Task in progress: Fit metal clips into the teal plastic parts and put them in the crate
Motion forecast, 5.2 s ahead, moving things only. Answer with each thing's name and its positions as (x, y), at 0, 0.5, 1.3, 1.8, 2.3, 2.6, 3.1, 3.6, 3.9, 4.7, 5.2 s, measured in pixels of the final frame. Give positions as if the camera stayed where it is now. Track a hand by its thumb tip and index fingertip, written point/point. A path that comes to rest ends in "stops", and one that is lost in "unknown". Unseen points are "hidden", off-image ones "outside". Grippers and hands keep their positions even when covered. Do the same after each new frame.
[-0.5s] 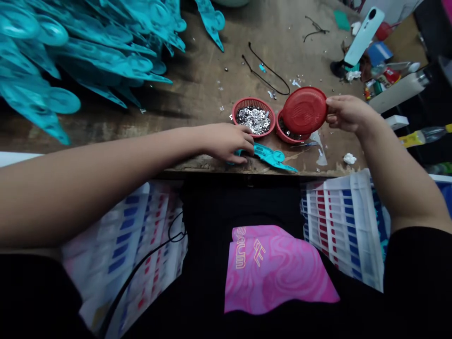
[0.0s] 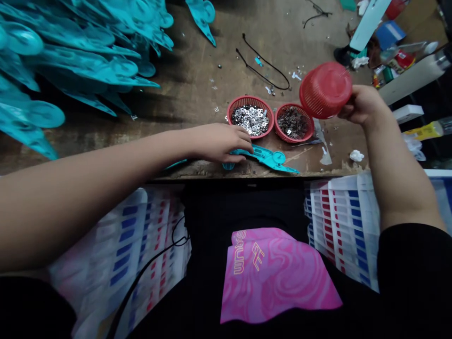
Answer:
teal plastic part: (239, 153) (238, 153) (240, 148) (238, 141) (239, 149) (243, 153) (232, 144) (235, 149) (240, 151) stops
red plastic bowl: (326, 90) (336, 84) (328, 95) stops
small metal clip: hidden hidden hidden hidden hidden hidden (294, 113) (278, 129) (265, 140) (264, 141) hidden
left hand: (243, 159)/(249, 157) (244, 158)/(250, 156) (238, 172)/(256, 160) (237, 161)/(252, 151) (244, 169)/(253, 163) (245, 171)/(255, 166) (249, 160)/(255, 146) (251, 169)/(258, 149) (251, 170)/(261, 149) (250, 171)/(264, 145) (247, 169)/(257, 149)
right hand: (340, 93)/(348, 93) (332, 96)/(337, 88) (302, 120)/(301, 119) (309, 110)/(304, 108) (298, 125)/(293, 126) (293, 122)/(288, 124) (295, 113)/(291, 115) (284, 130)/(276, 130) (262, 143)/(256, 139) (269, 141)/(263, 142) (263, 143)/(262, 143)

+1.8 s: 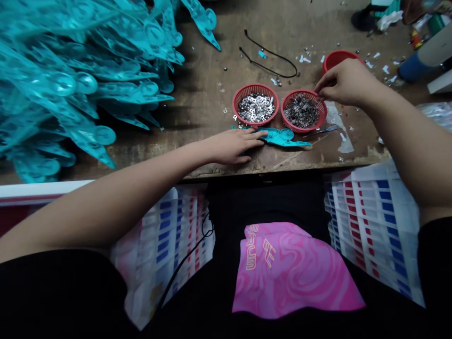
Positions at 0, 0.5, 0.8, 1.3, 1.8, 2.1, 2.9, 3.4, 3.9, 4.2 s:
teal plastic part: (247, 137) (249, 146) (253, 149) (241, 141) (244, 146) (249, 148) (254, 149) (251, 147) (247, 149) (247, 149)
small metal clip: hidden hidden hidden (302, 100) (284, 120) (274, 133) (273, 135) hidden hidden hidden
left hand: (248, 158)/(263, 146) (255, 165)/(264, 158) (256, 167)/(266, 161) (260, 155)/(266, 141) (262, 164)/(267, 143) (262, 165)/(271, 143) (261, 166)/(273, 138) (258, 164)/(266, 144) (243, 113)/(246, 115) (241, 116)/(241, 114)
right hand: (320, 94)/(315, 92) (311, 113)/(304, 114) (304, 110)/(299, 113) (303, 100)/(299, 102) (290, 119)/(283, 121) (270, 136)/(265, 134) (278, 134)/(272, 136) (273, 137)/(272, 137) (282, 132)/(278, 133) (287, 136)/(283, 139)

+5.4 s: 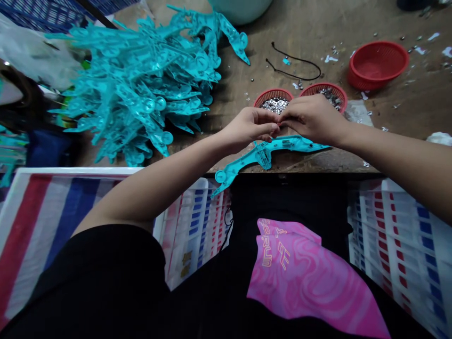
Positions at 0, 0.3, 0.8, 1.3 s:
small silver metal clip: (278, 122) (279, 117) (290, 108) (288, 113)
left hand: (278, 129)/(281, 127) (283, 126)/(281, 126) (265, 103)/(269, 103) (265, 118)/(268, 117)
right hand: (282, 123)/(273, 125) (281, 120)/(274, 122) (296, 106)/(285, 111) (295, 113)/(283, 116)

